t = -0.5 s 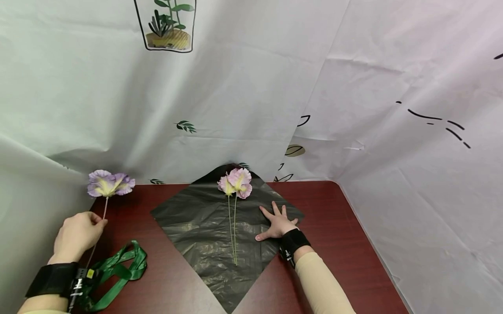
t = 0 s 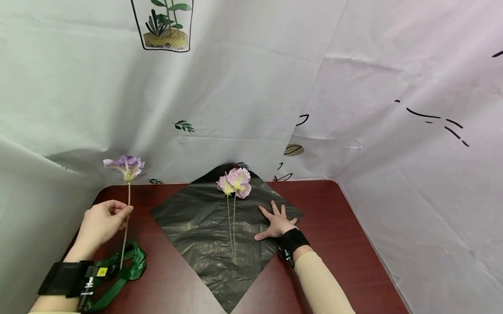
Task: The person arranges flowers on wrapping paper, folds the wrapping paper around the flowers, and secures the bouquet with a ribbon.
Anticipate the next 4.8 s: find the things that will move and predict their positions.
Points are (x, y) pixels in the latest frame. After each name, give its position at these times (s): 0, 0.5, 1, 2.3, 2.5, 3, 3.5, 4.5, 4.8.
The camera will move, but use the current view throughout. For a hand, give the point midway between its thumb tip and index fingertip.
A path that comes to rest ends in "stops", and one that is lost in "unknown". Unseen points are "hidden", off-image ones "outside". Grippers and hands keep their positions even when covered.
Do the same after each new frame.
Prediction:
purple artificial flower: (128, 179) (184, 184) (210, 180) (220, 190) (210, 204) (210, 197) (214, 179) (227, 187) (227, 186)
left hand: (127, 212) (182, 214) (212, 207) (226, 208) (225, 209) (222, 211) (221, 193) (232, 201) (232, 198)

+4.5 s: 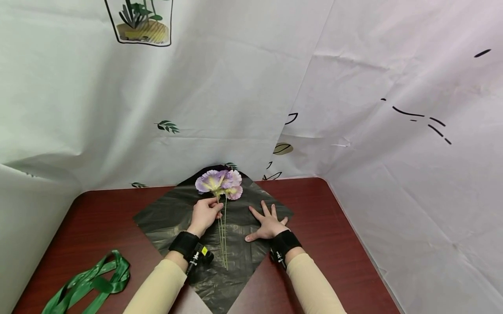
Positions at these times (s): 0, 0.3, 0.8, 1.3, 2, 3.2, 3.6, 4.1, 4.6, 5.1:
left hand: (221, 203) (221, 200) (221, 203) (221, 207) (214, 204) (209, 291) (210, 288) (210, 278) (210, 285) (204, 284)

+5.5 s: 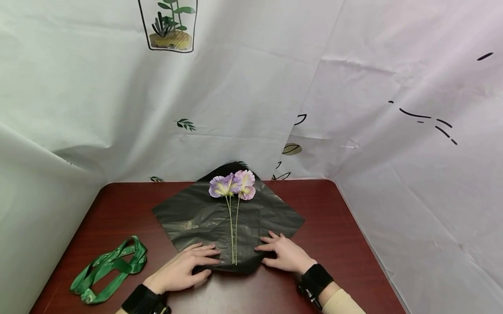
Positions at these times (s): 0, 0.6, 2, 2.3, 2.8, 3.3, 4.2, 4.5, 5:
left hand: (217, 270) (215, 260) (216, 253) (214, 246) (206, 246) (205, 245) (197, 242) (196, 237) (217, 247)
right hand: (260, 259) (256, 265) (238, 260) (241, 259) (248, 257) (259, 262) (262, 254) stops

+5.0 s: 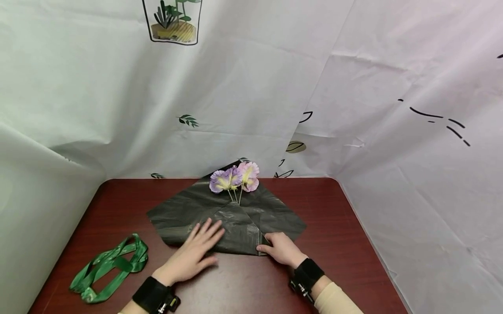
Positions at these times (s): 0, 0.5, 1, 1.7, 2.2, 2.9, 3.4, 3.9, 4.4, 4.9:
black wrapping paper: (229, 218) (229, 218) (229, 217) (230, 217) (229, 217) (230, 217) (229, 230) (232, 227) stops
left hand: (220, 246) (230, 260) (232, 255) (236, 260) unknown
right hand: (265, 251) (263, 249) (261, 244) (262, 244) (261, 242) (261, 240) (261, 255) (261, 253) (265, 246) (265, 250)

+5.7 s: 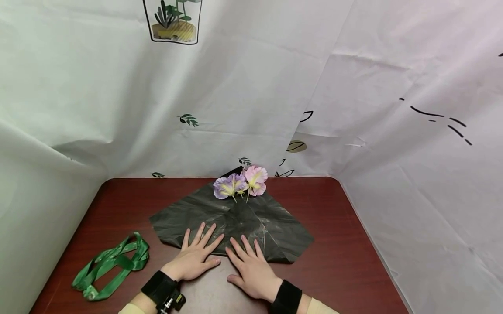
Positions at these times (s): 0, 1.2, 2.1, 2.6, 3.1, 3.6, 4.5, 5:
left hand: (222, 251) (232, 267) (224, 270) (218, 270) (218, 268) (217, 268) (200, 264) (198, 260)
right hand: (228, 266) (242, 271) (263, 265) (261, 260) (253, 273) (258, 275) (264, 269) (259, 256)

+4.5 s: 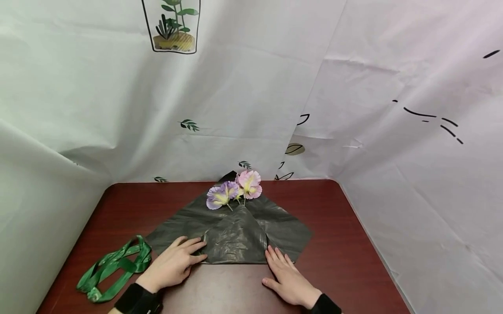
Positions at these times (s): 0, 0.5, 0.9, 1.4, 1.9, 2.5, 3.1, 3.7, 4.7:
black wrapping paper: (231, 229) (232, 230) (239, 230) (246, 228) stops
left hand: (201, 265) (199, 261) (208, 260) (231, 246) (214, 242) (220, 253) (230, 258) (227, 253) (231, 253)
right hand: (264, 270) (259, 257) (246, 261) (241, 262) (240, 261) (241, 261) (244, 251) (245, 255) (243, 249)

